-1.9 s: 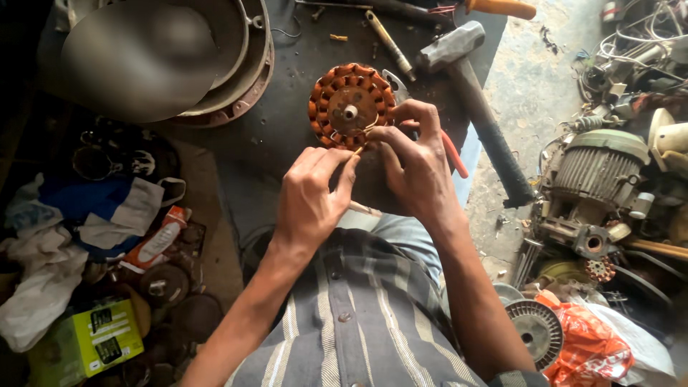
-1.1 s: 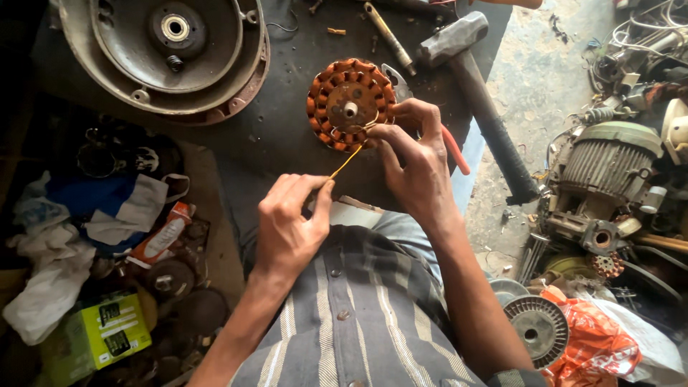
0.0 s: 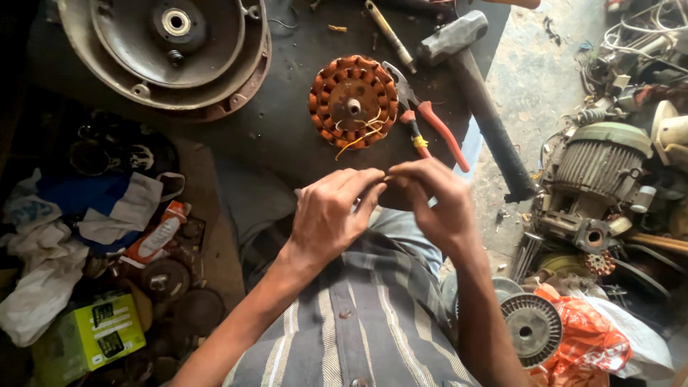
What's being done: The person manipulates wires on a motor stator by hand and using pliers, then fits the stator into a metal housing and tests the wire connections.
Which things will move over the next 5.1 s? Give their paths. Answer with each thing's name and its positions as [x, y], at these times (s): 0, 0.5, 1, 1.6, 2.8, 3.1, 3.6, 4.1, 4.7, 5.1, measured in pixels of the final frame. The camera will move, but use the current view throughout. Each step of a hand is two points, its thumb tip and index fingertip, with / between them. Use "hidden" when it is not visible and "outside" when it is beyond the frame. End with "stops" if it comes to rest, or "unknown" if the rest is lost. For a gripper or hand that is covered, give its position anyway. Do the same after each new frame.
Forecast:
left hand: [382, 187]/[380, 174] [364, 139]/[360, 129] [369, 148]/[365, 137] [366, 149]/[361, 137] [371, 152]/[364, 143] [366, 158]/[364, 144] [366, 157]/[364, 143] [368, 150]/[363, 147] [369, 157]/[371, 145] [355, 157]/[371, 146]
right hand: [403, 174]/[397, 163] [379, 145]/[380, 131] [381, 144]/[386, 137] [381, 147]/[386, 138] [382, 152]/[385, 143] [383, 152]/[390, 143] [382, 153]/[388, 145] [384, 147]/[390, 141] [379, 150]/[384, 138] [379, 151]/[379, 140]

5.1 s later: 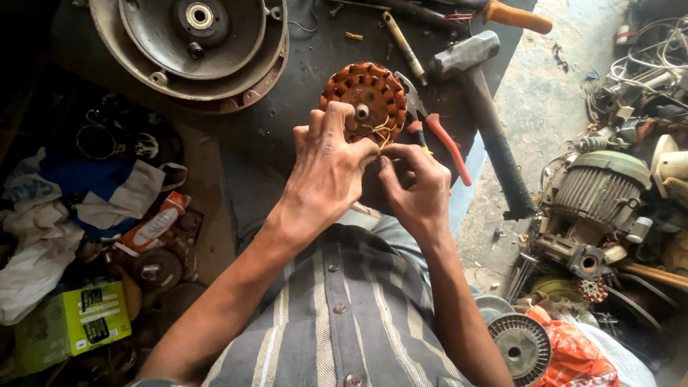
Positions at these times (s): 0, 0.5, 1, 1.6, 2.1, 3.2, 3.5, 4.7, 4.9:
left hand: [360, 163]/[376, 154] [371, 164]/[373, 156] [372, 169]/[368, 159] [372, 165]/[369, 156] [378, 164]/[375, 155] [368, 211]/[364, 201] [359, 145]/[342, 123] [381, 199]/[375, 182] [378, 176]/[371, 170]
right hand: [383, 159]/[384, 150] [384, 160]/[387, 155] [382, 165]/[386, 158] [386, 156]/[383, 157] [386, 158]/[384, 160] [386, 181]/[390, 175] [380, 181]/[385, 172] [388, 172]/[385, 160] [395, 173]/[389, 161]

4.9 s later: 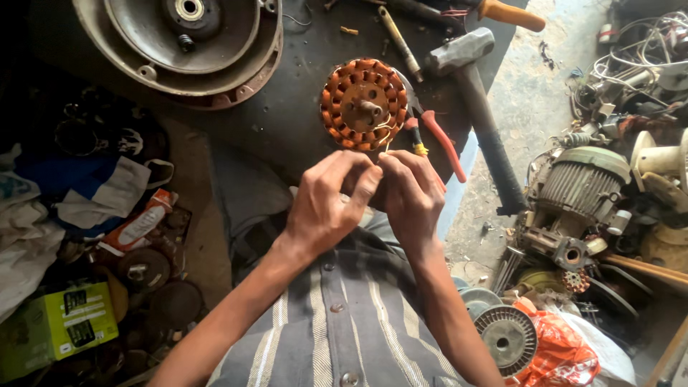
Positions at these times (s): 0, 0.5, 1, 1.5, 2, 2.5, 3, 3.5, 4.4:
copper-wound motor stator: [363, 104] [364, 103] [357, 105] [346, 105] [346, 109] [357, 95] stops
red-handled pliers: [420, 116] [420, 116] [417, 115] [426, 116] [399, 182] [395, 187] stops
yellow wire sleeve piece: hidden hidden [368, 161] [368, 152] [368, 143] [368, 133] hidden hidden hidden
left hand: [376, 172]/[368, 166] [383, 166]/[372, 161] [362, 173]/[356, 167] [361, 163]/[354, 147] [341, 155]/[337, 146] [362, 144]/[361, 139] [363, 145]/[365, 140] [366, 148]/[366, 142] [359, 150]/[363, 136]
right hand: [391, 169]/[386, 157] [386, 169]/[387, 153] [408, 164]/[435, 121] [423, 156]/[435, 125] [403, 199]/[399, 172] [399, 222]/[389, 207] [398, 218]/[388, 206] [392, 214]/[384, 201] [394, 217]/[383, 201]

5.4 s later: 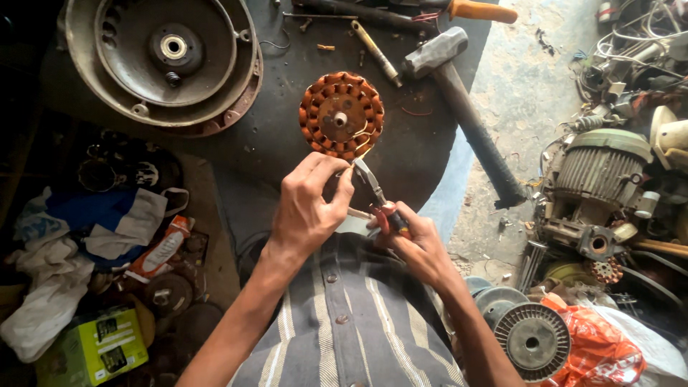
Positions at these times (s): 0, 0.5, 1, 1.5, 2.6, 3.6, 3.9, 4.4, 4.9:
red-handled pliers: [385, 205] [384, 207] [380, 210] [382, 207] [383, 203] [383, 207] [385, 207] [383, 212] [407, 201]
right hand: [388, 233]/[380, 221] [394, 233]/[382, 225] [385, 228]/[384, 227] [392, 234]/[378, 222] [393, 237]/[379, 215] [393, 237]/[383, 221] [399, 235]/[390, 222] [393, 230]/[388, 225] [419, 232]/[410, 212]

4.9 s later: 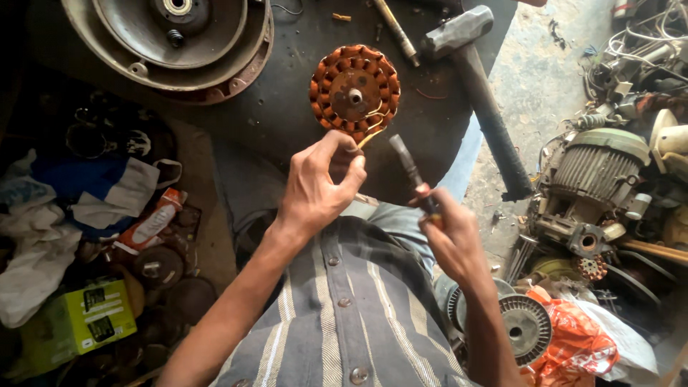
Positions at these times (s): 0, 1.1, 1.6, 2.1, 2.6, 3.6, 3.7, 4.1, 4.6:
red-handled pliers: [419, 186] [423, 106] stops
yellow wire sleeve piece: [361, 143] [361, 142] [360, 151] [358, 152] [341, 158] [371, 178] [369, 177] [447, 100] hidden
left hand: [362, 159]/[352, 151] [360, 150]/[352, 145] [358, 159]/[352, 154] [353, 162]/[349, 159] [334, 168]/[329, 166] [357, 187]/[358, 180] [355, 186]/[357, 179] [345, 165]/[341, 157] [370, 147]/[362, 144]
right hand: [424, 219]/[417, 199] [389, 139]/[387, 126] [388, 139]/[387, 127] [390, 140]/[385, 126] [391, 139]/[388, 126] [385, 176]/[388, 171] [383, 176]/[386, 171] [449, 104]/[455, 103] [400, 164]/[402, 150]

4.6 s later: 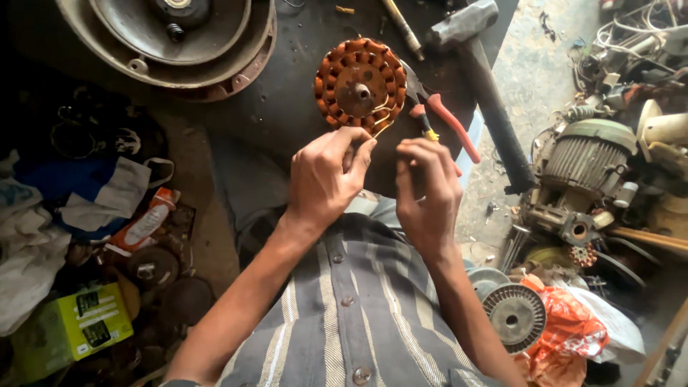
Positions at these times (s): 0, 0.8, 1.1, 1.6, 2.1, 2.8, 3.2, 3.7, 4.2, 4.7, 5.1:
left hand: [372, 143]/[364, 140] [366, 145]/[355, 131] [372, 132]/[366, 125] [368, 149]/[361, 143] [377, 138]/[364, 125] [377, 153]/[371, 148] [354, 121]/[349, 114] [374, 121]/[366, 117] [362, 120]/[356, 114] [386, 120]/[377, 101] [382, 111]/[374, 109]
right hand: [402, 161]/[404, 147] [389, 151]/[394, 147] [387, 159]/[392, 156] [387, 166]/[397, 163] [389, 165]/[392, 148] [384, 164]/[389, 152] [383, 164]/[385, 155] stops

